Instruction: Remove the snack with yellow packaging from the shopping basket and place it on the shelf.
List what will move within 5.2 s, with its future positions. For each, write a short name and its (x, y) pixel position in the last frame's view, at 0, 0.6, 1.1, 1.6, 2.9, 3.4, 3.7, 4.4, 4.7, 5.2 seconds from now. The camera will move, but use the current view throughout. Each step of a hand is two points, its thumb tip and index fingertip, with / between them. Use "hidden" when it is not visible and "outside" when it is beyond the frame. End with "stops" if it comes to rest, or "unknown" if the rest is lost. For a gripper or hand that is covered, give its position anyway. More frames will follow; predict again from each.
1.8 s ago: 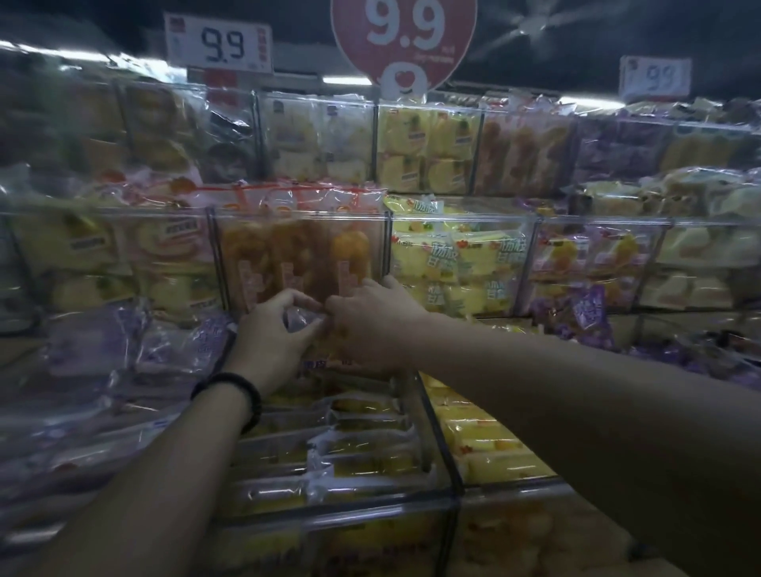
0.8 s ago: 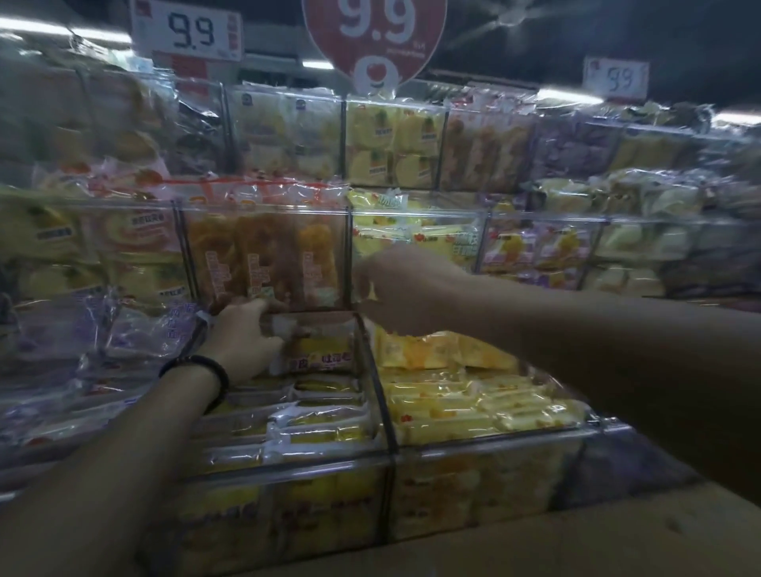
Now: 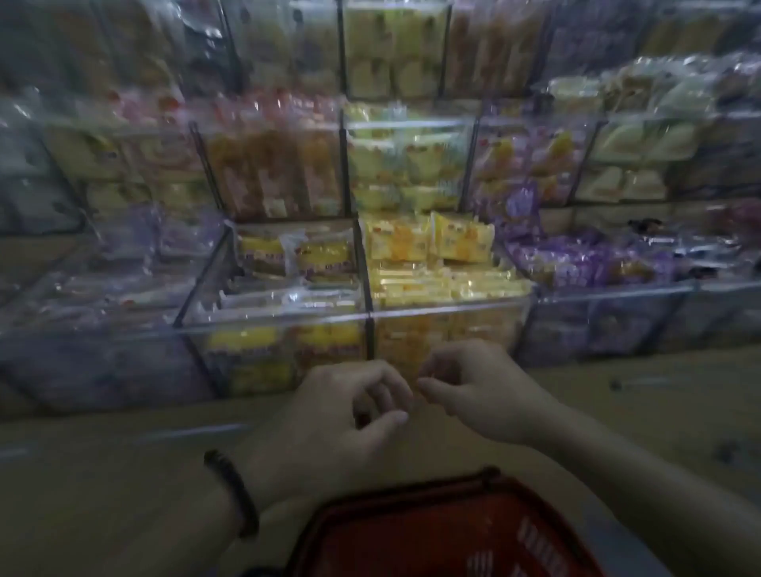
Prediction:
yellow toast roll packet: hidden hidden hidden (403, 559) (396, 459) (409, 477) (393, 468) (268, 259) (256, 239) (272, 246)
yellow toast roll packet: hidden hidden hidden outside (476, 441) (451, 466) (447, 458) (335, 249) (309, 209) (294, 219)
left hand: (407, 412)/(409, 401) (380, 564)/(378, 555) (377, 571)/(370, 564) (361, 527)/(356, 534) (400, 499)/(406, 472) (415, 511)/(377, 431) (411, 483)/(404, 425) (253, 239)/(257, 232) (255, 252)/(244, 203) (259, 240)/(276, 224)
right hand: (414, 379)/(421, 390) outside outside (417, 568)/(437, 556) (488, 457)/(483, 442) (451, 486)/(447, 472) (435, 486)/(429, 452) (322, 237)/(322, 251) (292, 198)/(306, 211) (282, 223)/(292, 225)

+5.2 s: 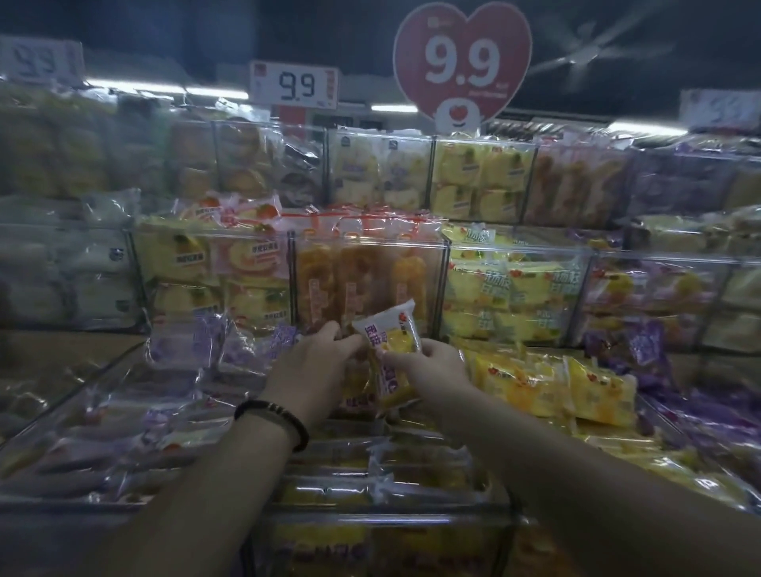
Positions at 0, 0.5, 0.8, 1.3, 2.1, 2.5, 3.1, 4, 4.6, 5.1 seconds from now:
yellow toast roll packet: (356, 378) (358, 388) (351, 386) (356, 380) (334, 372) stops
yellow toast roll packet: (392, 351) (401, 336) (401, 388) (400, 390) (412, 390) stops
left hand: (340, 368)/(362, 350) (358, 384)/(359, 350) (355, 389)/(355, 358) (364, 390)/(357, 364) outside outside outside outside outside outside
right hand: (376, 354)/(385, 355) (403, 358)/(398, 316) (416, 385)/(393, 356) (408, 401)/(390, 370) outside outside outside outside outside outside

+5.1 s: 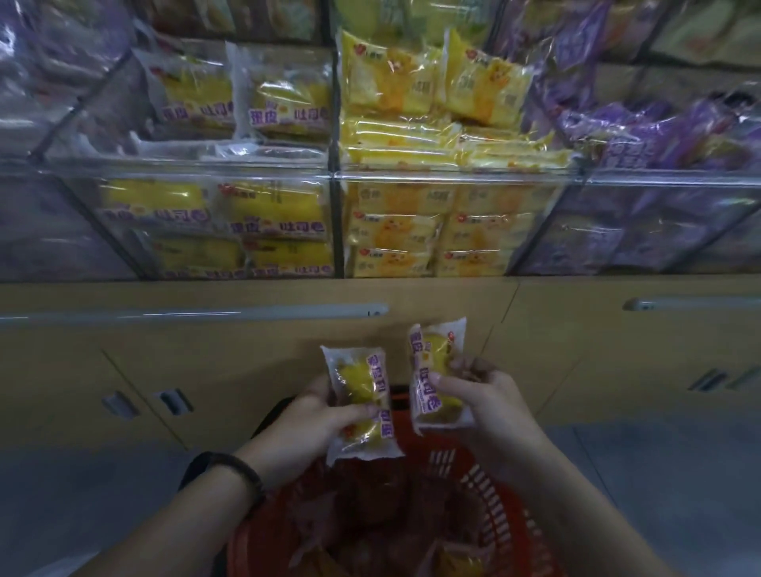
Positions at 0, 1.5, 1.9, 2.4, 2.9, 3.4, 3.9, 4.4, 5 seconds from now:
yellow toast roll packet: (360, 401) (173, 32) (184, 92) (189, 97) (178, 98) (176, 111) stops
yellow toast roll packet: (436, 374) (299, 47) (247, 78) (254, 109) (255, 98) (279, 116) stops
yellow toast roll packet: (458, 562) (458, 562) (458, 562) (458, 562) (458, 562) (458, 562) (458, 562) (445, 565) (335, 473)
left hand: (374, 411)/(372, 388) (154, 5)/outside (176, 81)/(194, 43) (199, 96)/(194, 51) (171, 58)/(172, 17) (359, 440)/(348, 438) (330, 479)/(329, 471) (337, 485)/(329, 484) (344, 474)/(331, 464)
right hand: (428, 383)/(440, 373) (292, 3)/outside (238, 57)/outside (223, 127)/(242, 75) (228, 85)/(242, 27) (367, 377)/(381, 385) (400, 531)/(407, 509) (442, 539)/(440, 507) (336, 464)/(325, 457)

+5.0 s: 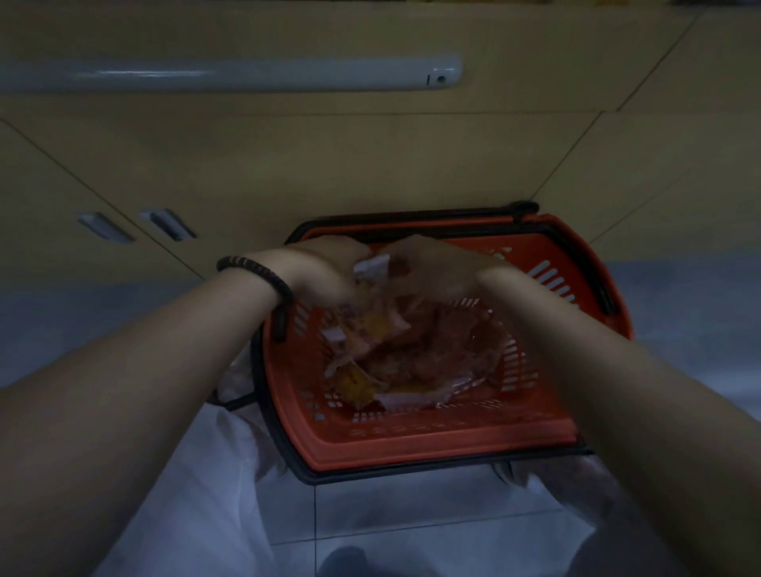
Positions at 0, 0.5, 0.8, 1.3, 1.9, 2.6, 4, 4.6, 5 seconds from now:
yellow toast roll packet: (375, 303) (334, 304) (343, 295) (393, 258) (440, 276) (433, 209) hidden hidden hidden
yellow toast roll packet: (414, 390) (401, 391) (422, 388) (504, 282) (508, 299) (524, 239) hidden hidden hidden
left hand: (384, 304)/(367, 294) (349, 287)/(327, 287) (352, 277)/(341, 281) (396, 230)/(393, 238) (445, 242)/(456, 247) (445, 267)/(436, 193) unknown
right hand: (373, 294)/(360, 287) (415, 397)/(410, 371) (435, 383)/(435, 376) (485, 253)/(478, 276) (451, 253)/(447, 215) (542, 143)/(542, 140) unknown

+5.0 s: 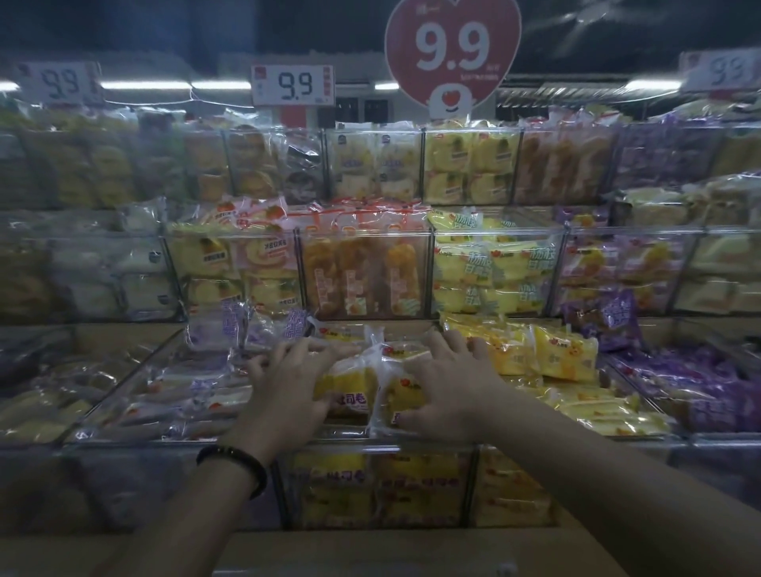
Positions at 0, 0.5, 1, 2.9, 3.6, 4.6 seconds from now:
yellow toast roll packet: (402, 387) (388, 388) (418, 392) stops
left hand: (345, 384)/(357, 338) (347, 388)/(363, 353) (436, 501)/(447, 497) outside outside outside
right hand: (397, 410)/(404, 365) (386, 405)/(385, 337) (472, 486)/(475, 484) outside outside outside

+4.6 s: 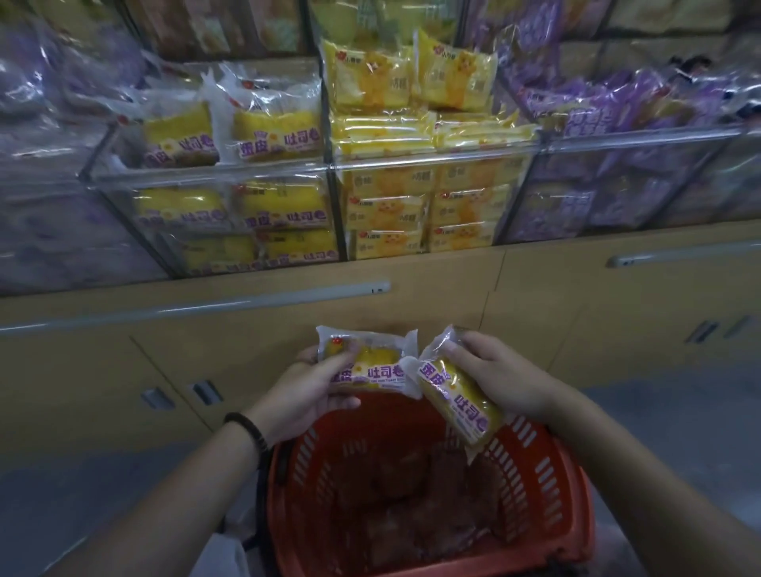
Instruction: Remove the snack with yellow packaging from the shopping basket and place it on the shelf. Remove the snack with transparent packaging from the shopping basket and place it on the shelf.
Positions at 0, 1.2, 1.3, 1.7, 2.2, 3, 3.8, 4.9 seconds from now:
yellow toast roll packet: (366, 362) (191, 140) (195, 138) (198, 141) (192, 128) (198, 130) hidden hidden
yellow toast roll packet: (457, 395) (228, 70) (225, 80) (231, 115) (229, 106) (249, 109) hidden hidden
left hand: (359, 343)/(360, 351) (133, 103)/(165, 47) (173, 113)/(194, 75) (168, 110)/(184, 61) (188, 113)/(180, 47) (192, 122)/(189, 26) (360, 441)/(356, 430) (365, 452)/(362, 441)
right hand: (440, 344)/(436, 360) (240, 76)/outside (229, 73)/outside (257, 128)/(181, 48) (246, 121)/(205, 57) (287, 138)/(276, 113) (419, 449)/(424, 460) (425, 498)/(434, 470)

